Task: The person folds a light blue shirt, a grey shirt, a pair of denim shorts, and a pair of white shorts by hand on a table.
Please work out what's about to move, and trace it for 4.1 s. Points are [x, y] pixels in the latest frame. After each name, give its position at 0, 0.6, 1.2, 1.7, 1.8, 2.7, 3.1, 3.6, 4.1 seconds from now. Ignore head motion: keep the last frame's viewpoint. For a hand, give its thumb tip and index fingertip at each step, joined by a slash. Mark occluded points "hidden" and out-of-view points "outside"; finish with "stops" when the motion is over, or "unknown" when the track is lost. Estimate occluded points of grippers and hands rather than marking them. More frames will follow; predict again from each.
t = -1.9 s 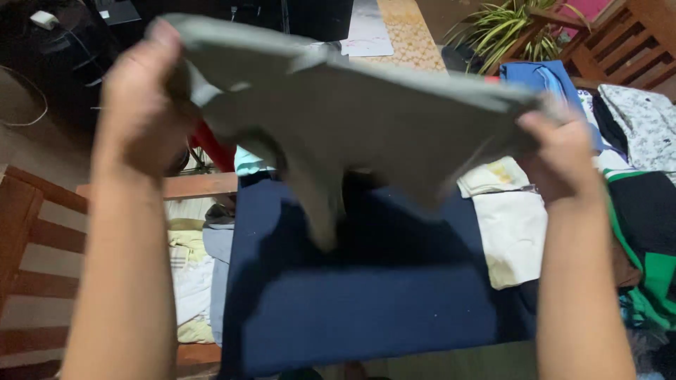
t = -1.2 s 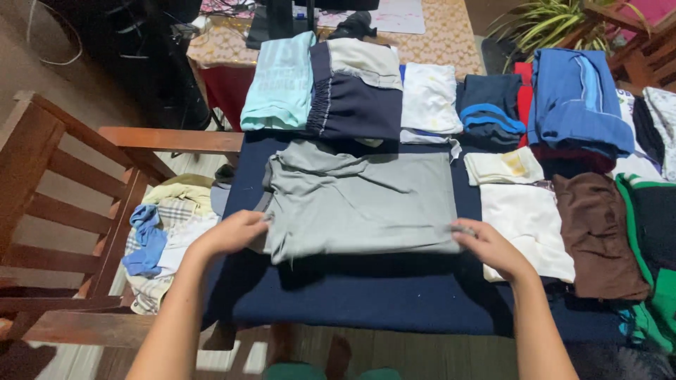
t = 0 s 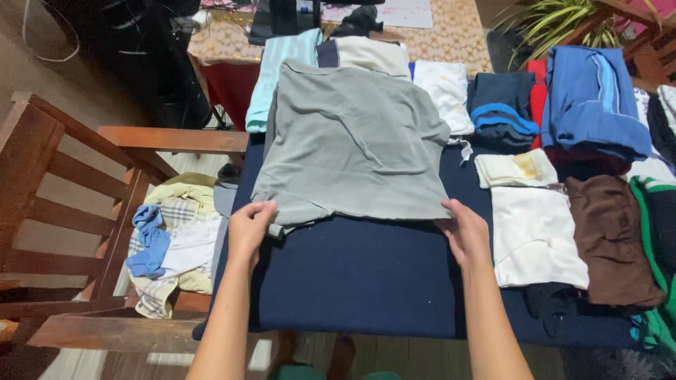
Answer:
grey t-shirt: [354, 148] [355, 166] [356, 176] [353, 183] [356, 181] [377, 164] [377, 171] [363, 130] [377, 176]
left hand: [271, 205]/[275, 206] [283, 240]/[262, 213] [281, 256]/[263, 221] [328, 253]/[309, 224] [348, 266]/[337, 226] [302, 168]/[306, 164] [272, 145]/[285, 124] [255, 135]/[259, 120] [218, 132]/[230, 128]
right hand: [452, 207]/[446, 203] [463, 227]/[476, 215] [450, 248]/[465, 242] [451, 246]/[466, 246] [454, 241]/[467, 233] [519, 163]/[519, 152] [507, 159]/[510, 155] [545, 153]/[545, 137] [563, 150]/[548, 138]

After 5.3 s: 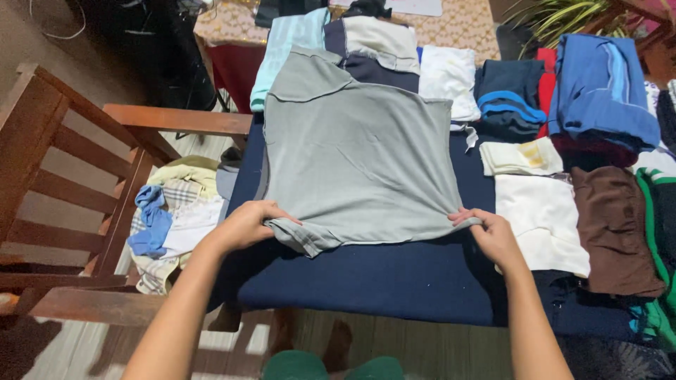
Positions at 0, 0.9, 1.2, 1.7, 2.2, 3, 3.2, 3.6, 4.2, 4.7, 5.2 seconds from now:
left hand: [275, 235]/[299, 222] [261, 174]/[259, 190] [259, 185]/[259, 185] [253, 215]/[247, 191] [355, 221]/[339, 179] [382, 191]/[340, 154] [387, 196]/[339, 155] [388, 195]/[337, 153] [383, 197]/[335, 153] [306, 194]/[293, 157] [283, 159]/[270, 148]
right hand: [474, 227]/[457, 225] [454, 186]/[454, 191] [461, 192]/[465, 186] [453, 208]/[465, 197] [445, 201]/[472, 203] [435, 161]/[460, 158] [440, 161]/[449, 162] [438, 148]/[458, 128] [437, 198]/[464, 177] [401, 201]/[427, 180] [326, 160]/[332, 147]

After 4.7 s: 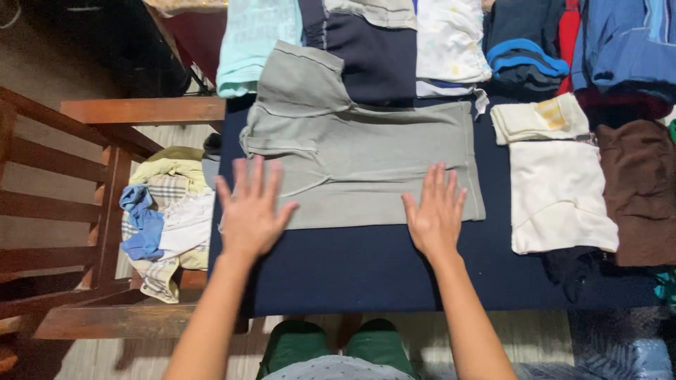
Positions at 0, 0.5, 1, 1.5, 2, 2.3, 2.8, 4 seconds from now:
grey t-shirt: [354, 160] [346, 158] [346, 154] [346, 149] [342, 155] [351, 158] [351, 157] [349, 187]
left hand: [296, 202]/[275, 162] [264, 164]/[249, 153] [260, 165]/[253, 162] [281, 207]/[286, 183] [290, 204]/[283, 189] [322, 193]/[280, 168] [337, 203]/[278, 166] [278, 193]/[279, 178]
right hand: [406, 195]/[434, 166] [314, 158]/[320, 141] [315, 162]/[322, 146] [343, 171]/[328, 167] [327, 165]/[340, 156] [328, 165]/[337, 168] [346, 154]/[346, 142] [453, 175]/[449, 165]

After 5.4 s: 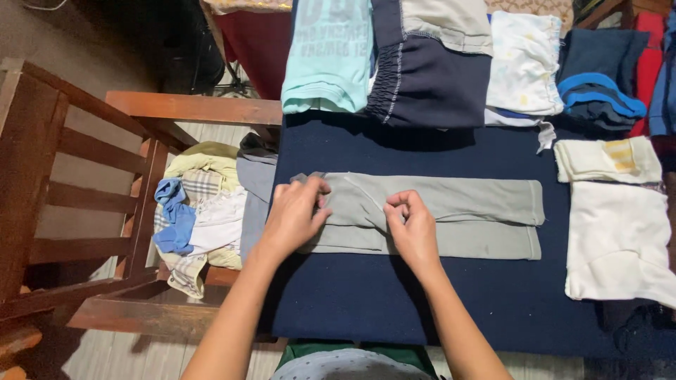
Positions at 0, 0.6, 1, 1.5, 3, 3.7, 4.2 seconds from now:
grey t-shirt: [407, 215] [408, 219] [397, 219] [355, 201] [323, 176] [345, 38] [337, 52]
left hand: [336, 214]/[325, 192] [409, 224]/[387, 175] [401, 223]/[381, 178] [324, 192]/[301, 175] [314, 197]/[313, 156] [307, 90]/[292, 75] [191, 193]/[192, 189]
right hand: [387, 206]/[392, 204] [474, 213]/[492, 196] [500, 212]/[524, 220] [326, 222]/[334, 196] [351, 145]/[339, 129] [336, 78]/[352, 37] [233, 158]/[245, 135]

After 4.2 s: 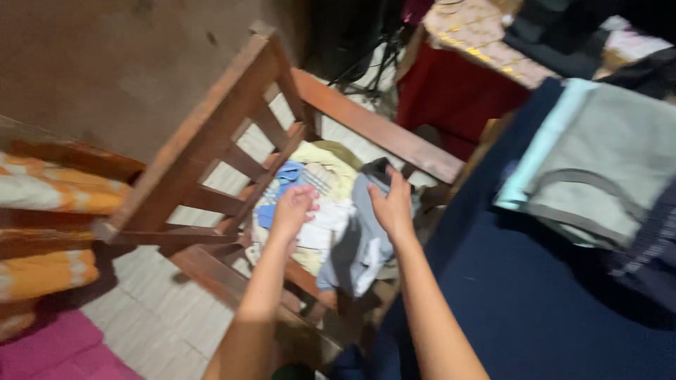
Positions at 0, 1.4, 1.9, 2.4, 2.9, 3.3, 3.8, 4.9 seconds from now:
light denim shorts: [361, 232] [285, 179] [294, 211] [550, 234] outside outside outside outside
left hand: [313, 196]/[313, 190] [263, 200]/[273, 202] [261, 182]/[284, 181] [377, 257]/[424, 213] [511, 329]/[482, 305] outside outside outside
right hand: [371, 186]/[391, 167] [283, 206]/[289, 199] [324, 243]/[327, 217] [590, 372]/[604, 317] outside outside outside outside

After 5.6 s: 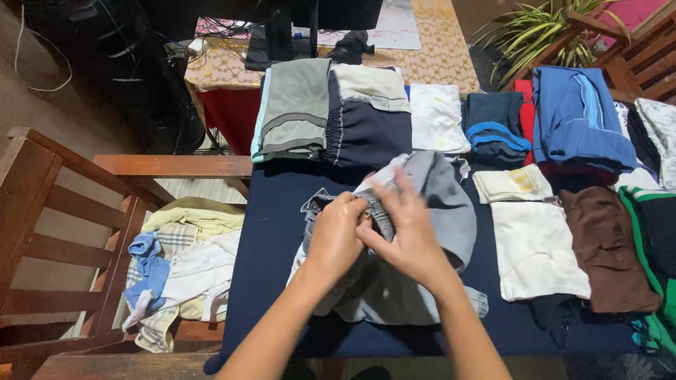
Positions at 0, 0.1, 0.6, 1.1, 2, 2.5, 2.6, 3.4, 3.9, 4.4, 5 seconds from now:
light denim shorts: [396, 243] [395, 243] [407, 249] [373, 247] [365, 242] [375, 267] [374, 271] [350, 210] [345, 206] [342, 202] [343, 226]
pale yellow clothes hanger: hidden [369, 212] [423, 226] [270, 183] [176, 284] stops
left hand: [366, 216]/[364, 212] [366, 216]/[369, 209] [373, 266]/[385, 246] [231, 155]/[236, 148] [229, 232]/[223, 222] [360, 277]/[358, 211] [370, 273]/[370, 212] [253, 176]/[268, 178] [248, 188]/[252, 169] [290, 220]/[286, 215] [232, 206]/[267, 215]
right hand: [370, 219]/[389, 169] [379, 223]/[378, 177] [462, 187]/[448, 176] [348, 219]/[336, 195] [320, 218]/[320, 203] [411, 238]/[399, 230] [394, 228]/[382, 220] [461, 173]/[485, 147] [468, 231]/[471, 232] [448, 213]/[455, 211] [453, 233]/[447, 238]

